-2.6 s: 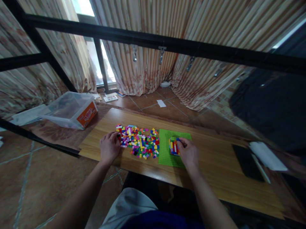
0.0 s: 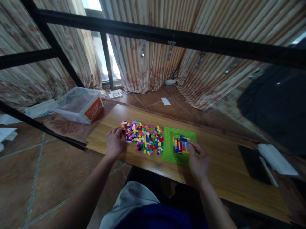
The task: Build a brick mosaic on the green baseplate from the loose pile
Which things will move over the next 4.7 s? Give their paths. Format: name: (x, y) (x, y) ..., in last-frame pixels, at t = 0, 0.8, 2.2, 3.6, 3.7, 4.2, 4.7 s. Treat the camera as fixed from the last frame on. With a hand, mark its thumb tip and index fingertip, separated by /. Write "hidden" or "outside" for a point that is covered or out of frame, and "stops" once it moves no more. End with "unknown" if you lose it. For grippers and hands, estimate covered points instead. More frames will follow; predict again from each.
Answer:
right hand: (191, 145)/(188, 143) (149, 155)/(148, 153) (145, 145)/(143, 143) (149, 141)/(147, 140) (150, 141)/(148, 138) (149, 143)/(148, 142) (152, 140)/(149, 138)

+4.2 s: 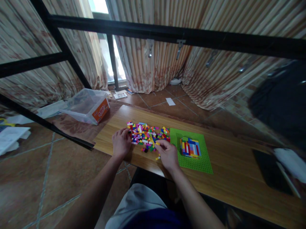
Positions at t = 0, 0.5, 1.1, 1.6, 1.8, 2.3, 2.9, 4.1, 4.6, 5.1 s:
small purple-pink brick: hidden hidden hidden hidden hidden (157, 132) (194, 143) (190, 140) hidden hidden
right hand: (156, 145)/(154, 143) (158, 142)/(155, 140) (162, 135)/(159, 133) (161, 135)/(159, 138) (161, 132)/(158, 133) (157, 130)/(156, 131) (196, 145)/(193, 143) (193, 141)/(188, 140) (190, 144)/(186, 141) (166, 165)/(165, 159)

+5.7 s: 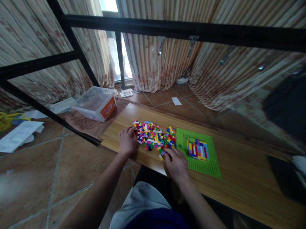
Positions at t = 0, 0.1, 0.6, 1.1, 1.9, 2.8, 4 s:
light pink brick: hidden hidden hidden hidden (151, 138) (201, 142) (200, 141)
right hand: (166, 153)/(163, 151) (165, 150)/(161, 148) (148, 142)/(148, 140) (147, 143)/(148, 141) (152, 139)/(149, 140) (204, 141)/(201, 142) (201, 141)/(198, 141)

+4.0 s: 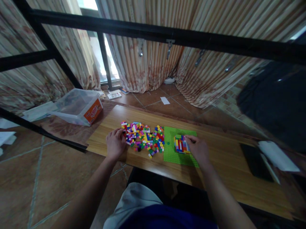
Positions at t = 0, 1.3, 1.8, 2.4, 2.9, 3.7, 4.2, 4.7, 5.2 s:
magenta brick: hidden hidden hidden (139, 144) (142, 141) (155, 142) (163, 125) (151, 128) (158, 130)
right hand: (186, 137)/(184, 137) (137, 144)/(136, 143) (137, 144)/(137, 144) (138, 144)/(137, 144) (142, 142)/(139, 143) (155, 143)/(153, 140) (162, 124)/(161, 123) (150, 127)/(149, 126) (158, 130)/(156, 128)

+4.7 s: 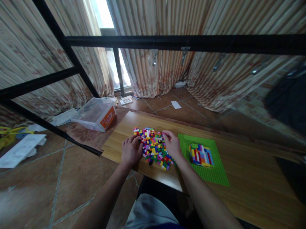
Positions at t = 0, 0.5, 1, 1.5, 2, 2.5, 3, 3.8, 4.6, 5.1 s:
magenta brick: (164, 135) (172, 138) (171, 148) (207, 151) (203, 147) (208, 147) (205, 146) hidden hidden hidden
right hand: (163, 134)/(161, 133) (172, 138)/(170, 136) (174, 149)/(170, 146) (209, 154)/(207, 150) (208, 148)/(203, 147) (212, 147)/(207, 146) (207, 144)/(203, 144) (211, 149)/(207, 145) unknown

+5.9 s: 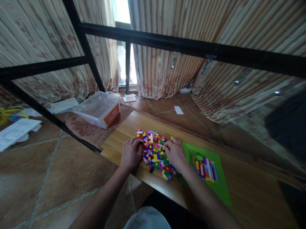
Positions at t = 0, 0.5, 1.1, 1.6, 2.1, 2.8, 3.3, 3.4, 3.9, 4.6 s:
long white brick: (163, 146) (162, 145) (178, 153) (226, 172) (214, 164) (211, 163) (210, 162) (210, 161) (211, 164) (211, 164)
right hand: (165, 146)/(163, 147) (165, 147)/(164, 147) (185, 157)/(178, 153) (234, 179)/(227, 175) (223, 169)/(216, 165) (214, 166)/(209, 160) (214, 167)/(207, 162) (214, 167)/(207, 162) (222, 175)/(219, 168) (175, 182)/(172, 176)

